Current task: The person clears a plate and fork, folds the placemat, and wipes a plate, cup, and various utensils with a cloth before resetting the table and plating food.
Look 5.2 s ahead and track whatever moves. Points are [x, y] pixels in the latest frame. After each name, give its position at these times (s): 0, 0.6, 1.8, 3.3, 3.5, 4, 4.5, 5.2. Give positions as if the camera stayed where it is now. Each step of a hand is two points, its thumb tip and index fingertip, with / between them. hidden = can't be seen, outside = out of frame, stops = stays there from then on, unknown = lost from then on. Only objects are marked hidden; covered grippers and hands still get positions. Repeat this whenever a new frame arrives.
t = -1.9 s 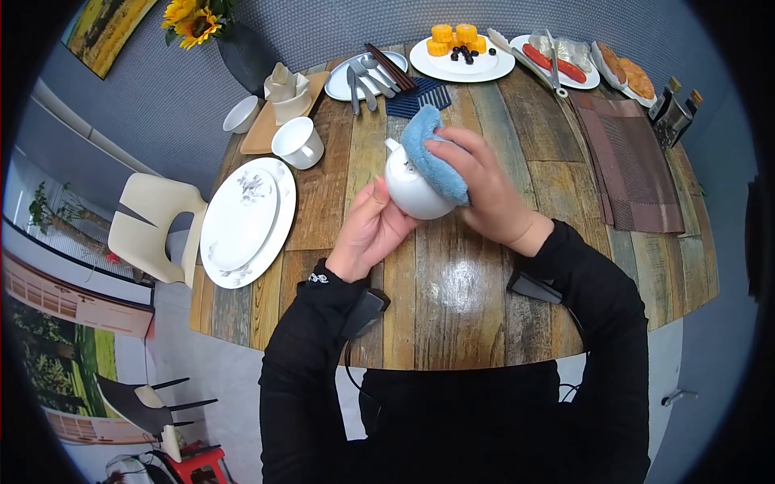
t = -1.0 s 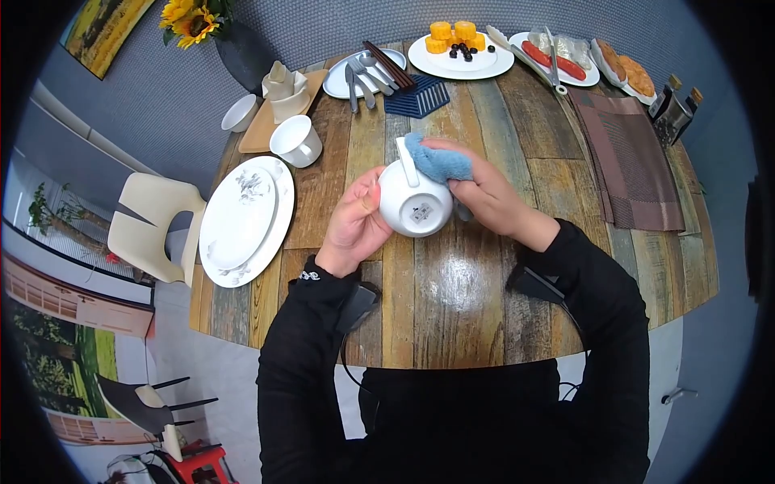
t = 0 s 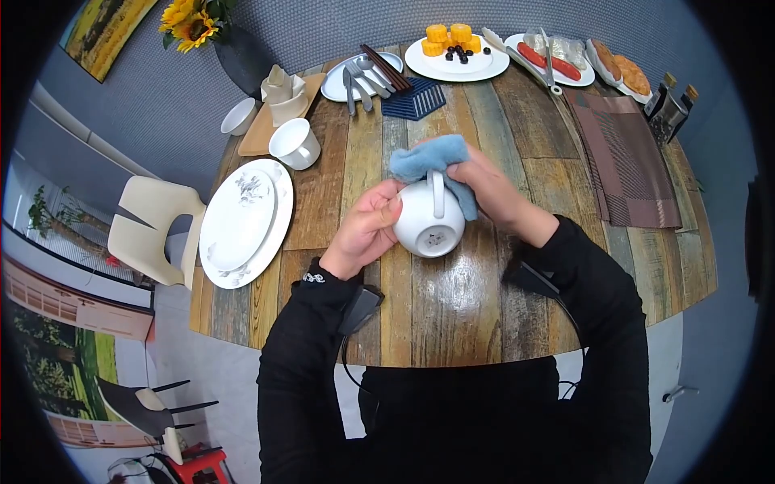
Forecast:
white teacup: [429, 218] [398, 189] [385, 170] [339, 134] [341, 130] [334, 125] stops
blue cloth: [434, 161] [408, 167] [438, 176] hidden hidden hidden hidden [432, 189]
left hand: [396, 199]/[421, 183] [364, 175]/[388, 166] [359, 172]/[368, 159] [350, 171]/[318, 142] [353, 169]/[321, 140] [350, 168]/[321, 142] [349, 170]/[330, 148] [345, 165]/[355, 176]
right hand: [449, 175]/[422, 157] [445, 180]/[421, 151] [452, 191]/[437, 172] [354, 137]/[355, 152] [354, 135]/[355, 150] [351, 132]/[350, 145] [345, 128]/[349, 142] [371, 151]/[373, 148]

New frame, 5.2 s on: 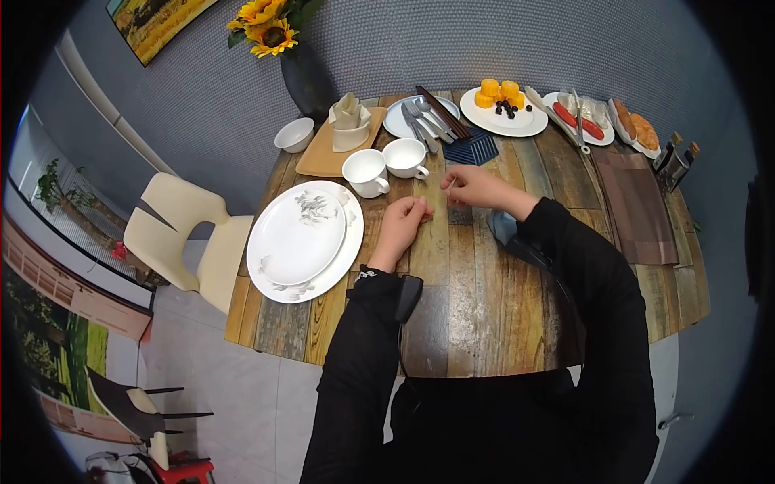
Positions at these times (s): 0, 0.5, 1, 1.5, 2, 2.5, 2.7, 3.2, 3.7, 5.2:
blue cloth: [503, 227] [503, 227] [503, 227] [503, 227] [503, 227] [517, 231] [516, 229] [531, 205] [539, 212] [539, 212]
left hand: [424, 200]/[429, 210] [426, 202]/[430, 212] [425, 204]/[430, 209] [428, 206]/[431, 209] [429, 206]/[433, 209] [431, 201]/[436, 206] [444, 199]/[450, 205] [474, 185]/[480, 191] [459, 181]/[468, 184] [448, 176]/[455, 175]
right hand: [448, 191]/[447, 188] [487, 206]/[482, 203] [510, 203]/[503, 203] [512, 210]/[506, 209] [515, 236]/[507, 222] [519, 248]/[506, 230] [522, 246]/[511, 231] [534, 225]/[529, 212] [441, 140]/[442, 140] [419, 136]/[423, 133]

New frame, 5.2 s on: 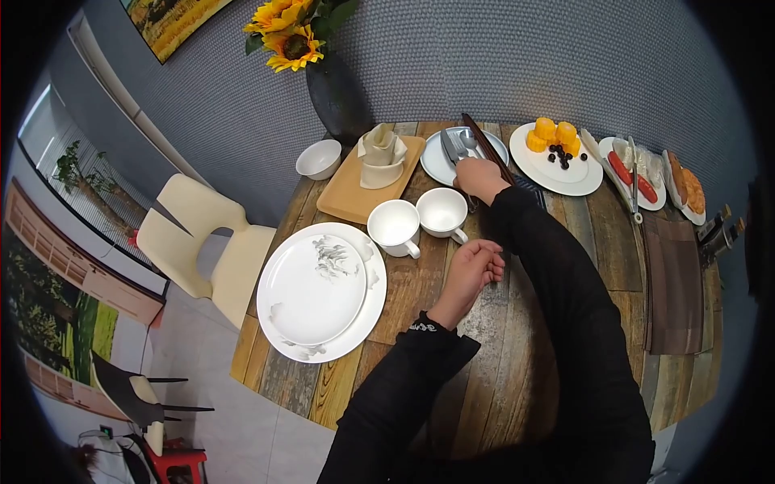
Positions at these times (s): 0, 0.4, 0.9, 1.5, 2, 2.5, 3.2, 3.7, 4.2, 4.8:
silver table knife: [458, 167] [479, 180] [518, 287] [457, 346] [435, 352] [433, 351] [425, 347] stops
silver table knife: [463, 167] [484, 179] [521, 283] [459, 341] [442, 345] [445, 345] [438, 341] stops
left hand: [490, 248]/[498, 247] [491, 248]/[498, 248] [474, 244]/[501, 267] [435, 309]/[435, 314] [433, 318]/[429, 324] [433, 316]/[419, 324] [431, 317]/[412, 331] [429, 314]/[404, 329] [446, 285]/[431, 289] [455, 282]/[442, 285]
right hand: [461, 182]/[465, 177] [483, 189]/[492, 186] [521, 303]/[531, 297] [462, 364]/[474, 355] [439, 368]/[454, 357] [436, 368]/[449, 355] [432, 359]/[430, 348] [416, 356]/[430, 348] [486, 205]/[484, 203] [480, 168]/[479, 171]

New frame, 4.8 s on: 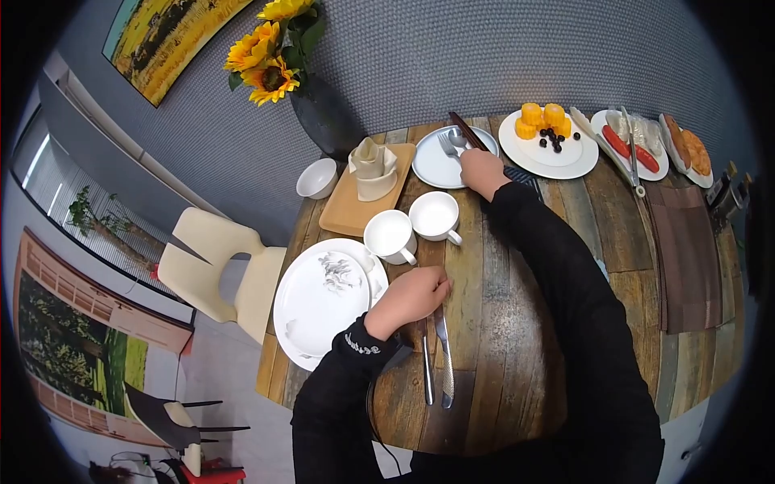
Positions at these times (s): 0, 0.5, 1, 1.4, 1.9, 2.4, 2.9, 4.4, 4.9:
silver forks: [460, 160] [472, 184] [497, 326] [472, 343] [454, 331] stops
silver spoon: [467, 150] [467, 150] [467, 150] [467, 150] [467, 150] [471, 155] [465, 159] [480, 336] [483, 327]
left hand: [451, 284]/[439, 287] [460, 271]/[455, 280] [499, 308]/[487, 326] [475, 325]/[462, 337] [452, 314]/[440, 327] [463, 299]/[451, 305] [466, 294]/[453, 298] [477, 313]/[466, 316] [480, 309]/[464, 315]
right hand: [469, 166]/[469, 168] [482, 202]/[492, 200] [504, 344]/[517, 339] [479, 363]/[481, 350] [469, 313]/[482, 305] [484, 169]/[485, 166] [476, 168]/[477, 167] [513, 235]/[513, 232] [494, 173]/[499, 164]

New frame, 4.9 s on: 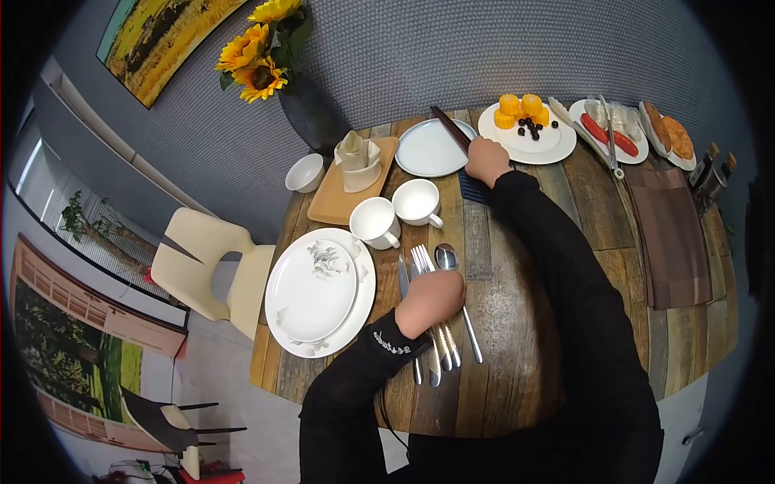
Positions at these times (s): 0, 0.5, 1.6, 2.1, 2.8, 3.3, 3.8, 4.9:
blue cloth: [564, 266] [564, 266] [564, 266] [564, 266] [560, 266] [544, 257] [521, 240] [538, 229]
bunch of dark wooden chopsticks: [461, 138] [464, 125] [500, 282] [499, 290] [511, 301] [515, 307] [518, 310] [526, 316]
left hand: [463, 288]/[448, 295] [466, 287]/[446, 295] [510, 282]/[514, 275] [512, 288]/[520, 283] [527, 302]/[533, 297] [530, 304]/[534, 304] [534, 310]/[533, 307] [543, 316]/[545, 314]
right hand: [473, 161]/[478, 153] [483, 150]/[488, 145] [510, 320]/[523, 324] [515, 320]/[528, 331] [570, 291]/[560, 268] [560, 274]/[544, 258] [533, 257]/[516, 239] [538, 240]/[534, 223]

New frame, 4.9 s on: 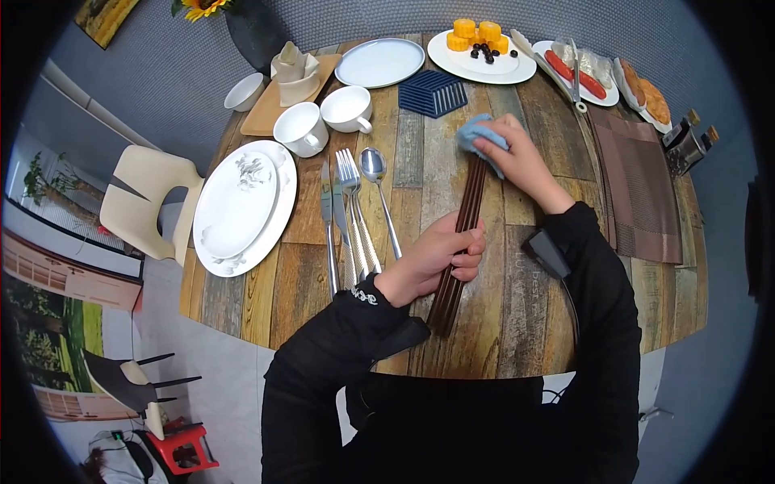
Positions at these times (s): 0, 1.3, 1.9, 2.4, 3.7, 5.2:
blue cloth: [481, 139] [522, 114] [451, 189] [461, 273] hidden [500, 216]
bunch of dark wooden chopsticks: [464, 235] [472, 228] [462, 226] [442, 210] [433, 208] [440, 212]
left hand: [480, 229]/[483, 228] [486, 231]/[487, 229] [449, 195]/[477, 193] [447, 200]/[458, 194] [442, 196]/[449, 184] [451, 199]/[461, 205]
right hand: [477, 146]/[474, 130] [520, 116]/[526, 99] [463, 211]/[456, 193] [485, 286]/[469, 274] [416, 201]/[434, 190] [520, 232]/[500, 209]

